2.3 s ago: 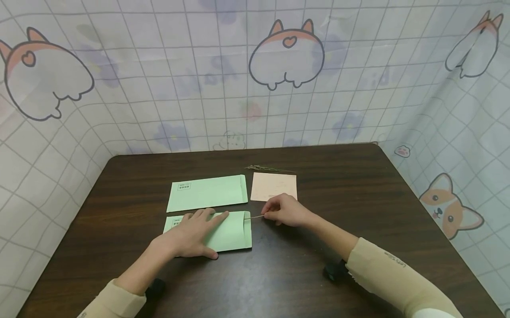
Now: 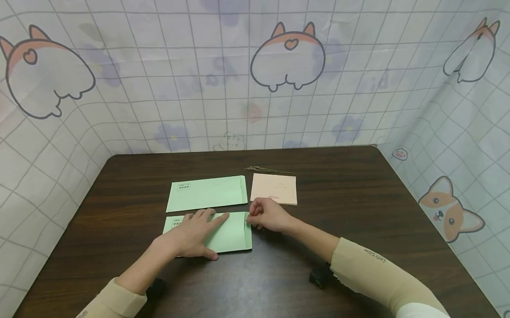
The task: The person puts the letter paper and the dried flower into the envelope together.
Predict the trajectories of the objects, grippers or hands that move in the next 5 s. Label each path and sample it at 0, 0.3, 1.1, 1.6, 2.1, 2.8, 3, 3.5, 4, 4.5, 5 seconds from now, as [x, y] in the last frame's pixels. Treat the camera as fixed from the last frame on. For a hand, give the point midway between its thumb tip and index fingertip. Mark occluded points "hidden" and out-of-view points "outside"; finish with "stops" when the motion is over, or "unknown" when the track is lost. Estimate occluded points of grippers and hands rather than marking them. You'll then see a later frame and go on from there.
left hand: [225, 232] [225, 231] [225, 233] [224, 216] [220, 195] [223, 190] stops
right hand: [249, 216] [248, 217] [249, 218] [250, 219] [251, 220] [250, 199] [248, 194] [245, 185] [244, 180] stops

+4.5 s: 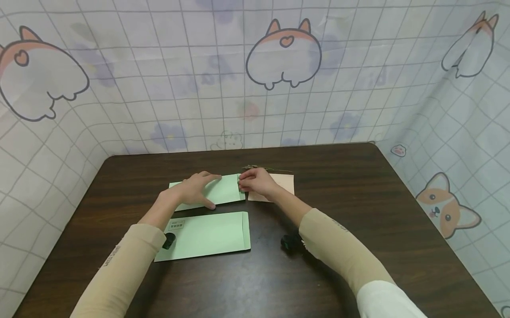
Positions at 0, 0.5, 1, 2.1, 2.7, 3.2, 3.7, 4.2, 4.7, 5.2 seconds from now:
right hand: [240, 180] [239, 182] [237, 181] [259, 180] [277, 179] [285, 176] [288, 179] stops

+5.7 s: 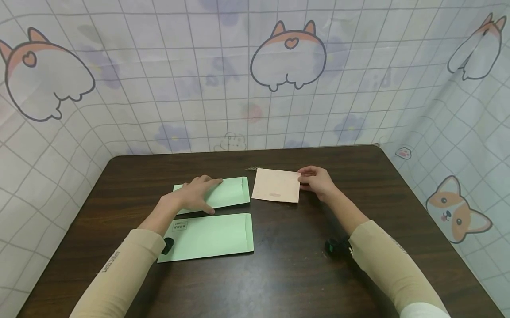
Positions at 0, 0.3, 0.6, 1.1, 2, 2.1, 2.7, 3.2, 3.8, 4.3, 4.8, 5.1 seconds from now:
peach letter paper: [277, 185] [274, 181] [270, 182] [265, 187] [264, 190] [263, 189] [259, 189] [254, 189] [250, 189] stops
right hand: [295, 174] [294, 171] [289, 172] [284, 175] [281, 178] [280, 177] [276, 176] [271, 176] [264, 178] [259, 178] [256, 179] [253, 179]

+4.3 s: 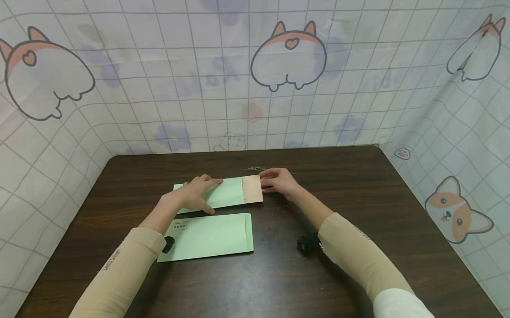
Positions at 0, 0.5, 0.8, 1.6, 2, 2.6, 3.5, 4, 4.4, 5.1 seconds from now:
right hand: [259, 178] [255, 179] [253, 179] [247, 180] [245, 180] [245, 180] [258, 182] [275, 175] [285, 170] [290, 169]

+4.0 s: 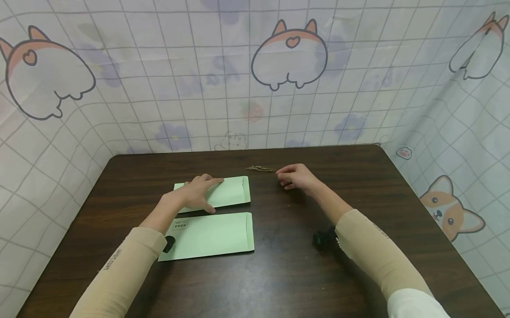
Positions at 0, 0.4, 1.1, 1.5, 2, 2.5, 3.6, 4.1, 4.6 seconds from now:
dried flower sprig: [268, 170] [268, 170] [269, 170] [269, 170] [269, 170] [270, 167] [268, 176] [264, 183] [258, 185]
right hand: [276, 174] [285, 169] [291, 169] [289, 171] [290, 171] [290, 171] [290, 174] [288, 178] [280, 179]

